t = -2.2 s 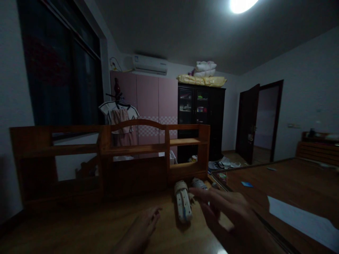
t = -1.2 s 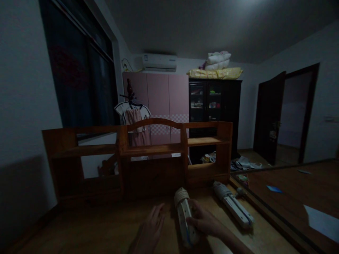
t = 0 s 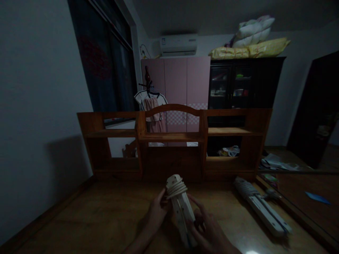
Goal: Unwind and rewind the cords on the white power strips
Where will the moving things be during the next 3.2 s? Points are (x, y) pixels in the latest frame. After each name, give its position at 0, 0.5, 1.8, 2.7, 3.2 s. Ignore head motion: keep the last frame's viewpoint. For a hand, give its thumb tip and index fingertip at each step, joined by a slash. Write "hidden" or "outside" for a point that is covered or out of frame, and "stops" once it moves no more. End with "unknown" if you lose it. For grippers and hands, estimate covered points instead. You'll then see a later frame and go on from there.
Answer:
white power strip with cream cord: (181, 210) (181, 210) (182, 204) (183, 203) (186, 200)
left hand: (170, 201)/(168, 188) (171, 200)/(169, 187) (169, 200)/(171, 194) (171, 201)/(171, 193) (171, 197)/(171, 197)
right hand: (191, 222)/(190, 198) (190, 222)/(190, 197) (189, 220)/(191, 224) (191, 228)/(187, 201) (193, 218)/(192, 196)

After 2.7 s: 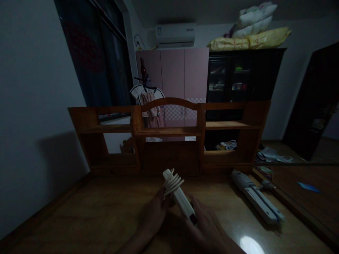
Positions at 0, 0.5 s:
right hand: (188, 219)/(183, 194) (190, 210)/(189, 189)

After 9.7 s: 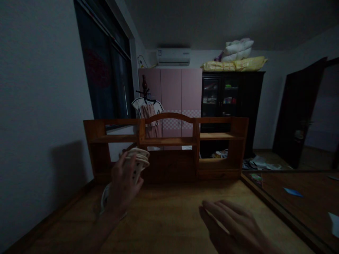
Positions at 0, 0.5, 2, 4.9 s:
white power strip with cream cord: (132, 169) (178, 193) (165, 196) (173, 221)
left hand: (141, 173)/(137, 156) (174, 202)/(186, 199) (171, 198)/(168, 187) (178, 203)/(185, 214)
right hand: (207, 218)/(194, 211) (193, 201)/(190, 184) (190, 208)/(188, 190) (198, 194)/(197, 196)

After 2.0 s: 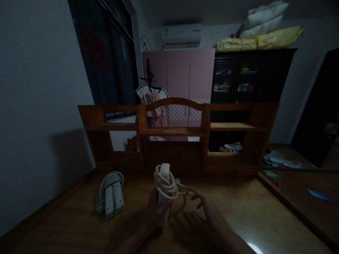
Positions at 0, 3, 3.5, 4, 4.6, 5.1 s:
white power strip with cream cord: (165, 194) (173, 227) (174, 228) (176, 242) (167, 208) (169, 212)
left hand: (172, 197)/(169, 183) (180, 206)/(188, 219) (183, 211)/(189, 218) (186, 231)/(191, 231) (171, 191)/(180, 201) (175, 194)/(184, 209)
right hand: (195, 212)/(193, 190) (205, 195)/(205, 198) (213, 185)/(211, 190) (203, 194)/(203, 184) (239, 175)/(234, 171) (256, 179)/(259, 175)

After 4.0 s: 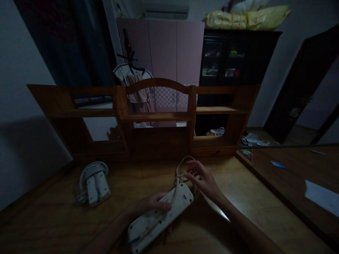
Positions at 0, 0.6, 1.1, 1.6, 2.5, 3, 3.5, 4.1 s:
white power strip with cream cord: (162, 217) (153, 190) (156, 193) (155, 192) (160, 222) (159, 212) (149, 176) (128, 166)
left hand: (171, 207)/(176, 206) (157, 174)/(166, 182) (161, 177)/(170, 188) (158, 175)/(167, 186) (165, 210)/(174, 217) (167, 199)/(175, 201) (142, 167)/(149, 165) (128, 163)/(127, 162)
right hand: (187, 174)/(188, 165) (220, 155)/(217, 151) (234, 156)/(237, 153) (225, 158)/(235, 146) (180, 197)/(175, 189) (196, 170)/(196, 170) (219, 154)/(217, 153) (213, 160)/(209, 154)

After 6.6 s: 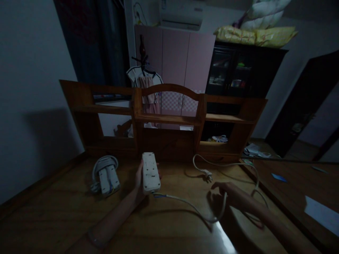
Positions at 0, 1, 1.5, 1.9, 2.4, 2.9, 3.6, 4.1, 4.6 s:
white power strip with cream cord: (151, 173) (153, 172) (157, 174) (147, 168) (155, 169) (181, 220) (177, 217) (170, 215) (166, 196)
left hand: (145, 162)/(158, 163) (148, 161)/(159, 160) (152, 162)/(164, 168) (143, 161)/(151, 164) (153, 161)/(157, 166) unknown
right hand: (218, 197)/(211, 193) (179, 207)/(171, 203) (187, 197)/(179, 191) (196, 190)/(190, 185) (190, 187)/(197, 190) (195, 182)/(203, 188) (197, 170)/(194, 182) (191, 180)/(187, 181) (188, 187)/(187, 185)

